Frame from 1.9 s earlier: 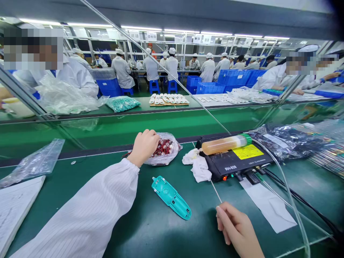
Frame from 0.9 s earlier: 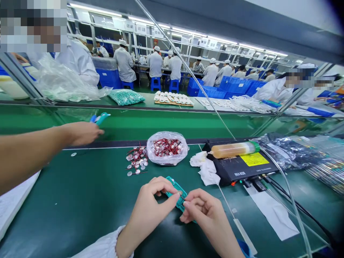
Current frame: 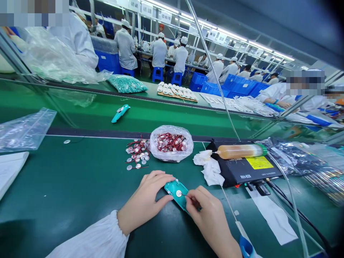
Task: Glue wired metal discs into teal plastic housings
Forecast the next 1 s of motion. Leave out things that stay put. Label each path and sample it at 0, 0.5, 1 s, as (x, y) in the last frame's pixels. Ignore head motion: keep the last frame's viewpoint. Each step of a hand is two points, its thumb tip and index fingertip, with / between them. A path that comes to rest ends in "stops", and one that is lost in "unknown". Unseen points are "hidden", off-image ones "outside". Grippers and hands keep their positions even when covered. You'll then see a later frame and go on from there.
right hand: (190, 196)/(188, 204) (190, 196)/(188, 205) (191, 200)/(181, 196)

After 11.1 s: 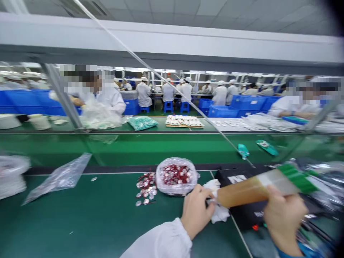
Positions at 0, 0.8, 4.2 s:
left hand: (212, 203)/(215, 200) (209, 197)/(213, 199) (208, 203)/(212, 202)
right hand: (268, 177)/(270, 194) (274, 179)/(270, 183) (274, 183)/(270, 190)

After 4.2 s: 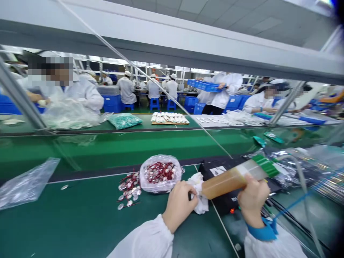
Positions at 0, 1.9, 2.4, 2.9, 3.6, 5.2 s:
amber glue syringe with green cap: (236, 178) (247, 175) hidden hidden (250, 173) hidden
left hand: (193, 197)/(196, 196) (197, 187)/(200, 190) (194, 192)/(199, 195) (189, 188)/(193, 192) (192, 175)/(199, 174) (94, 254)/outside
right hand: (246, 172)/(244, 178) (264, 170)/(256, 172) unknown

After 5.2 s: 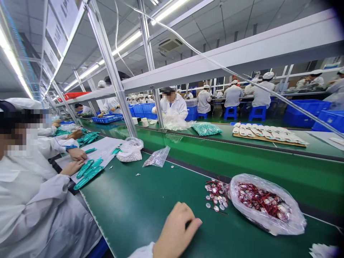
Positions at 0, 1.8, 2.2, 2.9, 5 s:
teal plastic housing: hidden (102, 166) (182, 186) outside outside
left hand: (195, 217)/(194, 227) (105, 167)/(103, 165) (162, 203)/(172, 190) unknown

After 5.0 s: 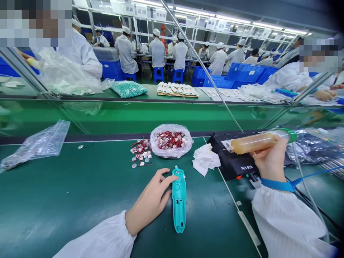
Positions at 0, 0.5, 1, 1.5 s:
amber glue syringe with green cap: (262, 141) (247, 143) stops
left hand: (166, 190)/(179, 180) (165, 188)/(177, 182) (165, 189)/(176, 180) (164, 183)/(171, 175)
right hand: (274, 135)/(266, 139) (254, 133)/(253, 150) (250, 138)/(247, 154) (232, 143)/(237, 162)

